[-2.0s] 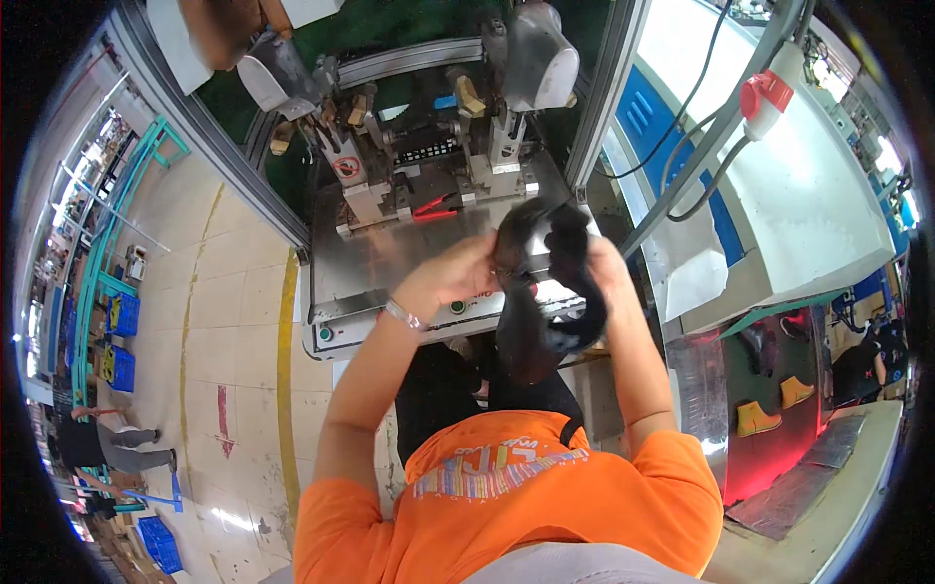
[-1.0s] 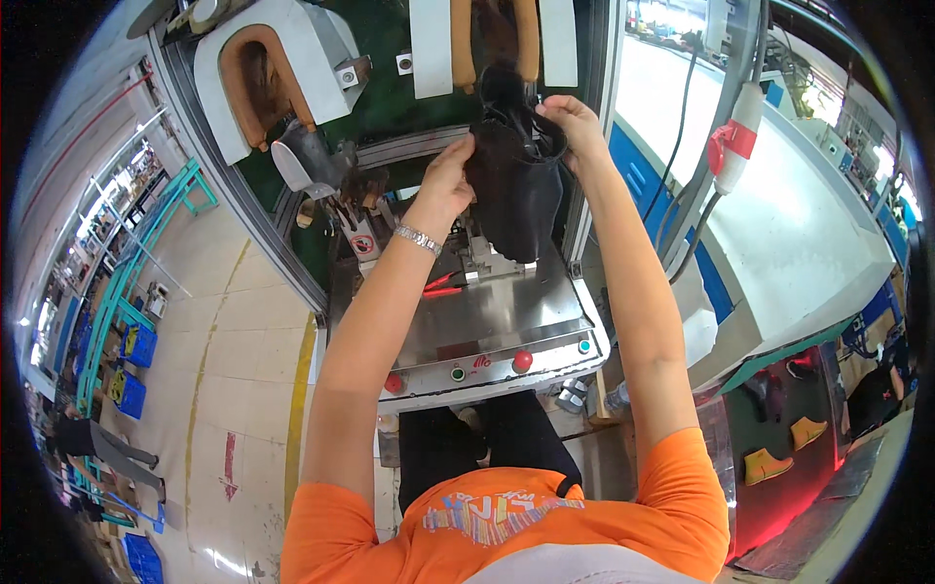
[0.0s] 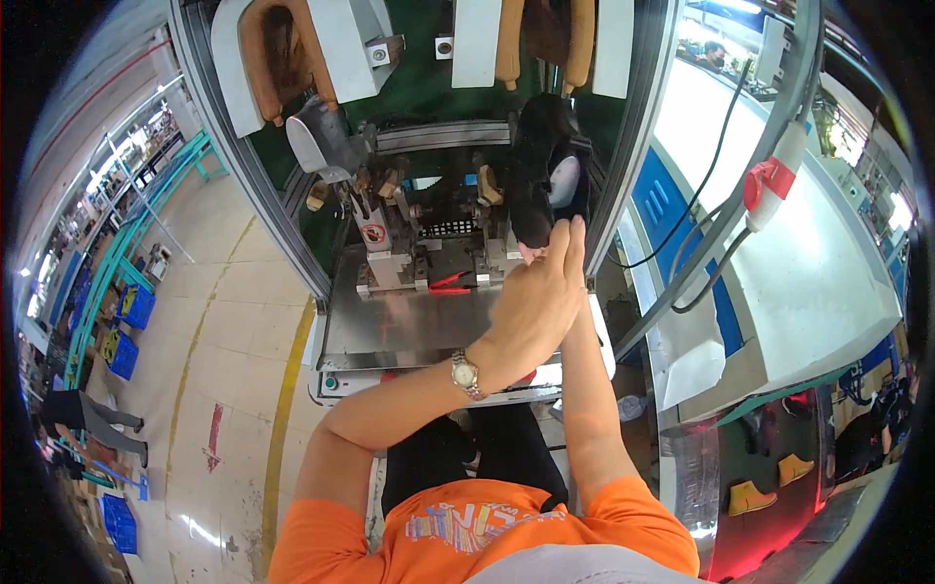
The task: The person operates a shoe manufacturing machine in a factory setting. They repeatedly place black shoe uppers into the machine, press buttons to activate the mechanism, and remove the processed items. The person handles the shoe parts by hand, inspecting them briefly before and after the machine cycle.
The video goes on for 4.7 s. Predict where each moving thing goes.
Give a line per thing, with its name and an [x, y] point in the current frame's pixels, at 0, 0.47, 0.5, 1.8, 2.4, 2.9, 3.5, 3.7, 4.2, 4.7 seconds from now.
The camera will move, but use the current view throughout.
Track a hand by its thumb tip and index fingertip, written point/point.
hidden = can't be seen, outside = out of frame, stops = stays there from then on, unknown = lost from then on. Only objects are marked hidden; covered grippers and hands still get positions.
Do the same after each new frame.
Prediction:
left hand: [574, 287]/[576, 223] [554, 291]/[566, 231] [553, 290]/[565, 231] [566, 297]/[577, 244] [559, 283]/[569, 229] [553, 346]/[572, 306] [545, 454]/[557, 447] [536, 464]/[548, 459] [512, 458]/[521, 451] [464, 418]/[468, 413]
right hand: [560, 225]/[542, 223] [555, 230]/[542, 226] [554, 228]/[541, 224] [557, 228]/[544, 230] [553, 227]/[540, 232] [575, 258]/[570, 255] [603, 362]/[615, 348] [601, 361]/[614, 345] [614, 350]/[613, 351] [607, 352]/[606, 356]

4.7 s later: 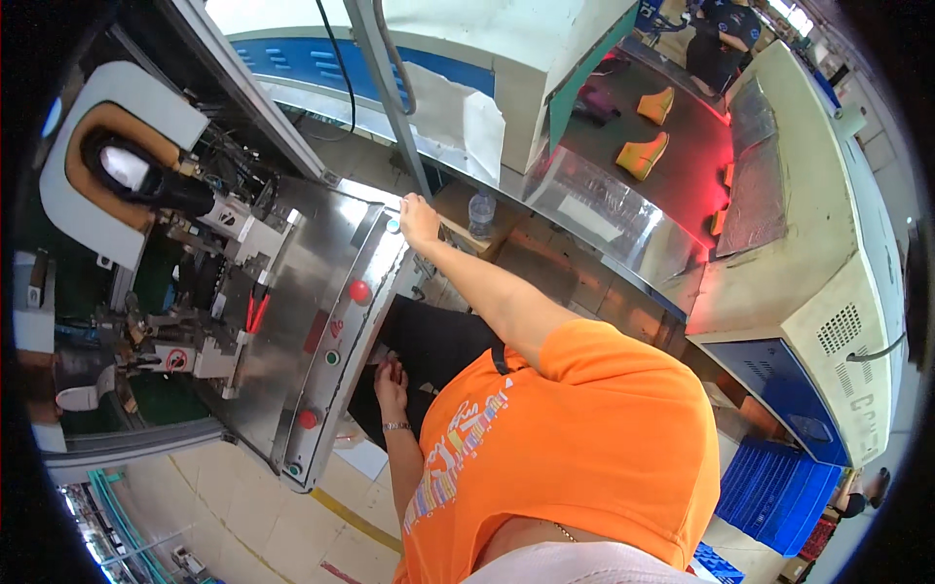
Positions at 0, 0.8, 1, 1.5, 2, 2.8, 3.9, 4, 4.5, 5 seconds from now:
black shoe upper: hidden hidden hidden hidden hidden hidden [681, 182] [675, 179] [619, 209] [455, 296]
left hand: [388, 366]/[387, 358] [413, 363]/[411, 358] [415, 360]/[416, 355] [390, 356]/[387, 351] [393, 358]/[391, 349] [394, 360]/[388, 351] [316, 411]/[316, 396] [318, 417]/[317, 401] [338, 403]/[336, 392] [378, 340]/[359, 302]
right hand: [403, 200]/[407, 204] [392, 207]/[398, 207] [406, 206]/[410, 206] [413, 203]/[412, 200] [412, 202]/[412, 199] [414, 205]/[415, 200] [664, 198]/[665, 192] [666, 198]/[667, 196] [656, 159]/[657, 157] [470, 250]/[449, 236]

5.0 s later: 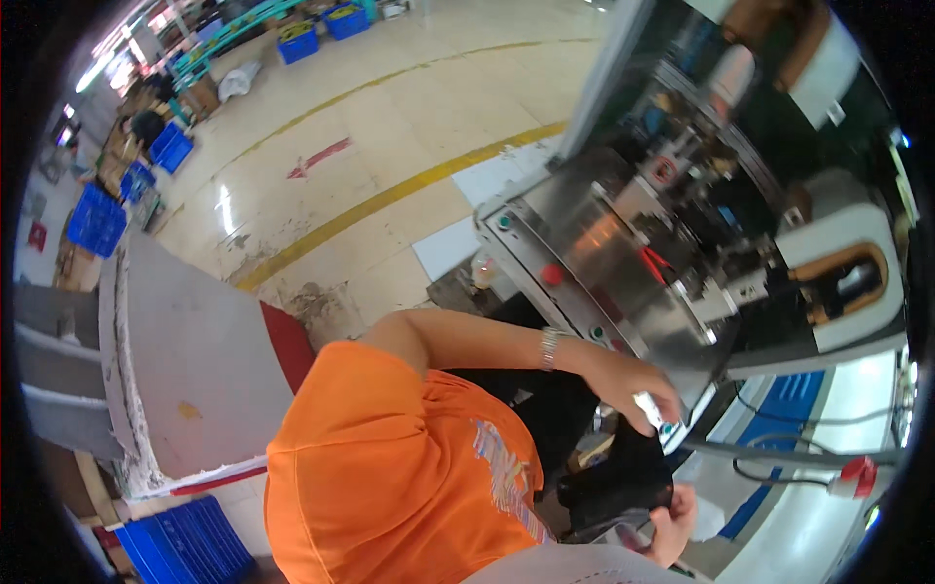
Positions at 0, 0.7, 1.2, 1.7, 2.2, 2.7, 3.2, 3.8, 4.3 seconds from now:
black shoe upper: [617, 485] [558, 370] [609, 278] [657, 243] [716, 98] [717, 103] [722, 99] [718, 87] [718, 86]
left hand: [639, 437]/[663, 422] [637, 370]/[639, 376] [598, 317]/[582, 303] [584, 191]/[622, 189] [692, 52]/[692, 39] [700, 50]/[692, 36] [700, 69]/[725, 56] [659, 121]/[705, 108] [660, 135]/[702, 113]
right hand: [650, 514]/[663, 497] [650, 389]/[653, 352] [621, 325]/[627, 320] [680, 266]/[667, 211] [756, 104]/[757, 95] [757, 100]/[766, 94] [697, 170]/[685, 168] [693, 159]/[682, 156] [691, 163]/[682, 158]

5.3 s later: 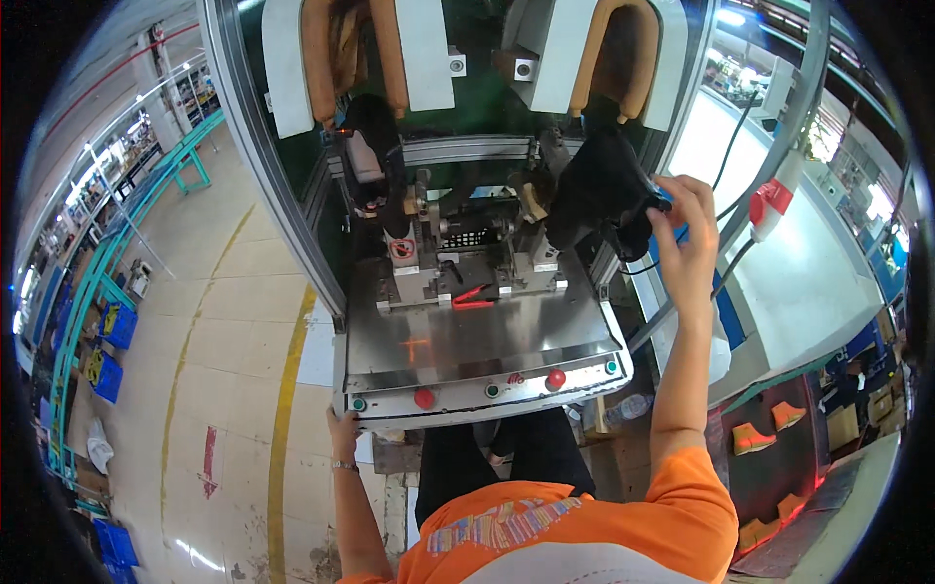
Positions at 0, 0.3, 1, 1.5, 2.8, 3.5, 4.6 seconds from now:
black shoe upper: [606, 193] [631, 215] [658, 396] [688, 464] [803, 432] stops
left hand: [355, 409]/[342, 402] [355, 407]/[334, 400] [618, 401]/[614, 385] [608, 437]/[602, 444] [484, 421]/[497, 426] [502, 412]/[514, 416] [498, 423]/[500, 418]
right hand: [664, 214]/[664, 192] [696, 216]/[695, 194] [684, 387]/[707, 364] [687, 471]/[690, 464] [515, 426]/[512, 416] [501, 430]/[496, 422] [498, 429]/[493, 422]

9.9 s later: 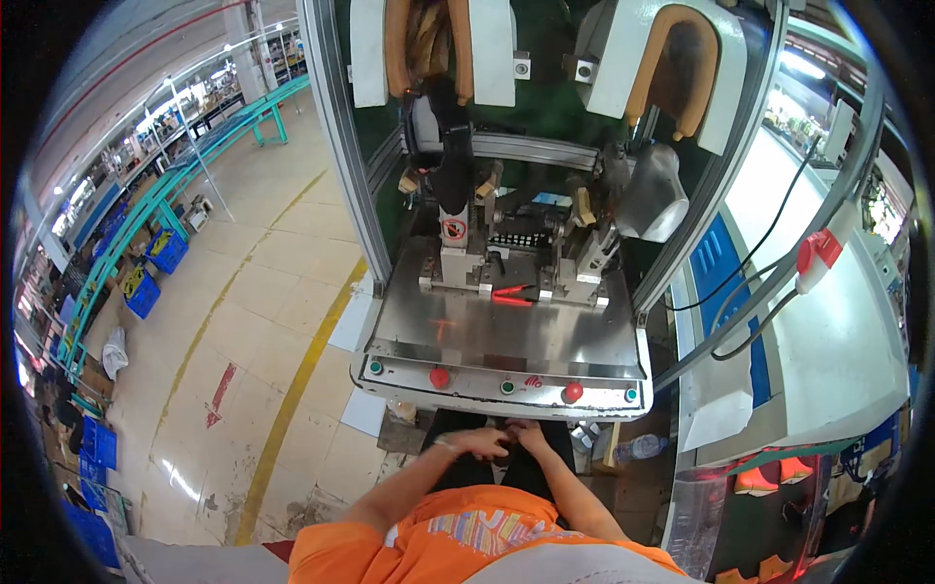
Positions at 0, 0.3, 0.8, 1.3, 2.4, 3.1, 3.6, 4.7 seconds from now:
black shoe upper: [441, 143] [441, 143] [423, 177] [597, 381] hidden hidden hidden hidden
left hand: [501, 447]/[512, 433] [389, 151]/[385, 134] [395, 56]/[393, 44] [675, 344]/[698, 324] [717, 473]/[750, 504] [423, 525]/[551, 565] [376, 555]/[461, 582] [194, 513]/[333, 574]
right hand: [506, 426]/[502, 423] [504, 425]/[501, 421] [497, 446]/[490, 442] [567, 433]/[623, 381] [675, 421]/[681, 413] [636, 380]/[643, 369] stops

